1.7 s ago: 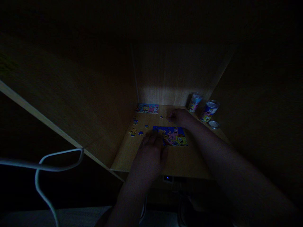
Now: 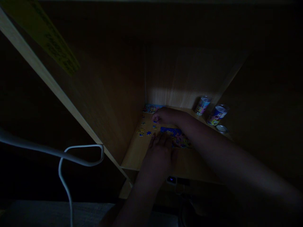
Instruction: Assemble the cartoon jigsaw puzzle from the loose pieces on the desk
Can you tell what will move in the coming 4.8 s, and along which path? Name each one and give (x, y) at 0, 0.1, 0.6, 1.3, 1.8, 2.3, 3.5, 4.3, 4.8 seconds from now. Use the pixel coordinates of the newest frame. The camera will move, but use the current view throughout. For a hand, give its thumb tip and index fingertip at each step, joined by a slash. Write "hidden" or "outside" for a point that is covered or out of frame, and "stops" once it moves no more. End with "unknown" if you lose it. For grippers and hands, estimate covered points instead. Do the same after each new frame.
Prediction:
blue jigsaw piece: (155, 121) (155, 120) (157, 119) (170, 124) (172, 129) (170, 130) (173, 127) (170, 131) (170, 130)
right hand: (158, 123)/(152, 122) (158, 123)/(153, 123) (159, 123)/(155, 122) (170, 124)/(168, 123) (173, 128)/(170, 129) (170, 130)/(169, 131) (174, 127)/(170, 129) (170, 135)/(170, 132) (170, 134)/(170, 134)

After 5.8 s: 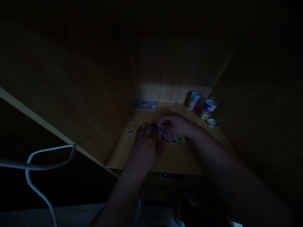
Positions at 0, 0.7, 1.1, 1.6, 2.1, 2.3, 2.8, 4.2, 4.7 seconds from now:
blue jigsaw piece: (159, 127) (159, 124) (159, 127) hidden hidden hidden (159, 127) (168, 117) (168, 119)
left hand: (163, 141)/(159, 132) (163, 141)/(158, 134) (163, 141)/(158, 133) (163, 141)/(159, 132) (163, 141)/(159, 133) (163, 141)/(159, 132) (163, 141)/(158, 133) (216, 203)/(207, 207) (204, 213)/(195, 213)
right hand: (160, 128)/(158, 128) (160, 125)/(157, 126) (162, 131)/(160, 129) (161, 129)/(159, 129) (160, 130)/(159, 129) (159, 130)/(159, 130) (160, 129)/(159, 129) (171, 118)/(167, 118) (169, 121)/(169, 120)

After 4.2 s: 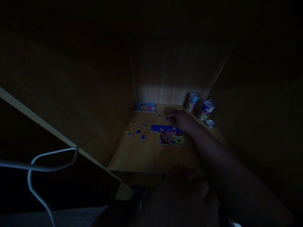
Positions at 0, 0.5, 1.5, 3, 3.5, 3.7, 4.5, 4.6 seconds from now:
left hand: (215, 202)/(206, 207) (203, 212)/(195, 213) (130, 152)/(139, 148) (145, 136)/(142, 125) (179, 164)/(176, 170) (168, 158)/(166, 164) (159, 158)/(156, 166) (151, 150)/(152, 156)

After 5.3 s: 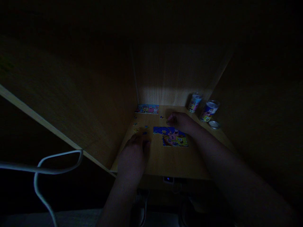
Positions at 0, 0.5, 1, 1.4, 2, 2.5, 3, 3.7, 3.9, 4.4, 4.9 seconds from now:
blue jigsaw piece: (147, 141) (149, 142) (149, 138) (155, 136) (164, 129) (163, 131) (163, 131) hidden hidden hidden (164, 131)
left hand: (147, 143)/(146, 143) (147, 143)/(146, 142) (148, 137)/(146, 133) (154, 138)/(154, 139) (169, 150)/(167, 137) (173, 153)/(167, 137) (172, 153)/(167, 138) (172, 153)/(167, 137) (172, 152)/(167, 138) (172, 153)/(167, 137) (171, 152)/(171, 147)
right hand: (169, 124)/(169, 123) (168, 121)/(167, 121) (161, 125)/(160, 125) (157, 137)/(155, 134) (165, 128)/(165, 128) (165, 130)/(164, 131) (164, 132)/(164, 132) (165, 133)/(163, 133) (164, 133)/(163, 134) (165, 132)/(163, 133) (174, 119)/(172, 120)

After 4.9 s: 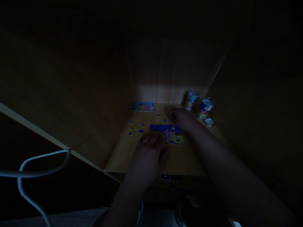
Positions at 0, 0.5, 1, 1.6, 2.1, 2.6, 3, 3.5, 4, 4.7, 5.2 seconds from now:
left hand: (167, 150)/(167, 145) (171, 157)/(172, 140) (171, 157)/(172, 141) (170, 154)/(169, 143) (169, 154)/(169, 142) (170, 154)/(169, 142) (169, 154)/(169, 143) (169, 153)/(169, 142) (160, 142)/(155, 131) (148, 135)/(141, 125) (153, 138)/(146, 125)
right hand: (170, 117)/(168, 118) (166, 120)/(167, 119) (168, 117)/(170, 117) (168, 118)/(170, 117) (168, 118)/(168, 117) (164, 118)/(162, 118) (165, 118)/(159, 117) (164, 118)/(163, 119) (166, 118)/(164, 119) (162, 119)/(161, 120) (159, 121)/(157, 122)

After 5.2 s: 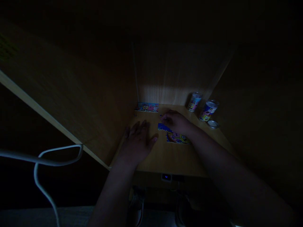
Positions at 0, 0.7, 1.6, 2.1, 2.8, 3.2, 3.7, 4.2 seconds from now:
blue and yellow jigsaw piece: hidden hidden (154, 136) (154, 137) (155, 138) (155, 136) (159, 131) (159, 130)
left hand: (156, 137)/(150, 125) (151, 134)/(148, 131) (153, 139)/(153, 141) (154, 138)/(152, 139) (151, 137)/(153, 139) (151, 136)/(152, 138) (153, 138)/(153, 141) (153, 138)/(154, 141)
right hand: (163, 121)/(160, 122) (155, 129)/(147, 123) (161, 126)/(157, 127) (165, 123)/(160, 125) (159, 138)/(156, 136) (158, 139)/(156, 136) (161, 134)/(160, 130) (160, 133)/(160, 130)

